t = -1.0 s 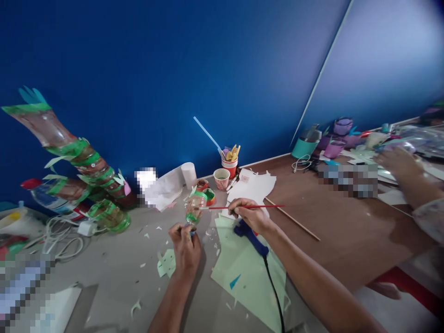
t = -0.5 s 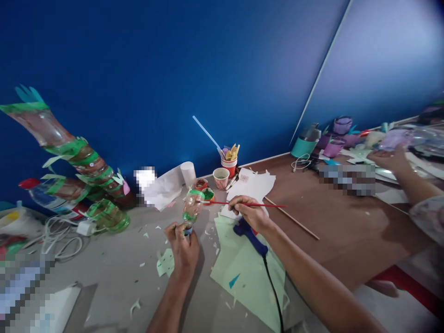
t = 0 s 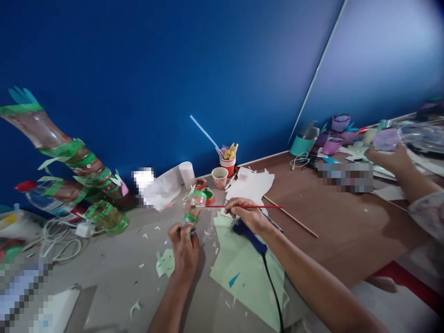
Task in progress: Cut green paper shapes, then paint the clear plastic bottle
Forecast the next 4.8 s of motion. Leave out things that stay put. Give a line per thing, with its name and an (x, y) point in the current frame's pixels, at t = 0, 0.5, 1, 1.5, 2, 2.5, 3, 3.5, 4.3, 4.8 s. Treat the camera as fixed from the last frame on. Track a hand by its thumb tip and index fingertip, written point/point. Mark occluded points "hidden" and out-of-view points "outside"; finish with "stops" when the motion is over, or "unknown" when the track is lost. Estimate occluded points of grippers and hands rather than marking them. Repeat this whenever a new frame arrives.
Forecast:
small clear plastic bottle with green trim: (195, 207) (193, 207) (192, 206) (191, 206) (192, 206) (192, 205) (192, 205) (191, 204) (187, 204) (185, 204)
left hand: (190, 232)/(194, 227) (189, 232)/(194, 227) (189, 231)/(191, 226) (189, 228)/(184, 226) unknown

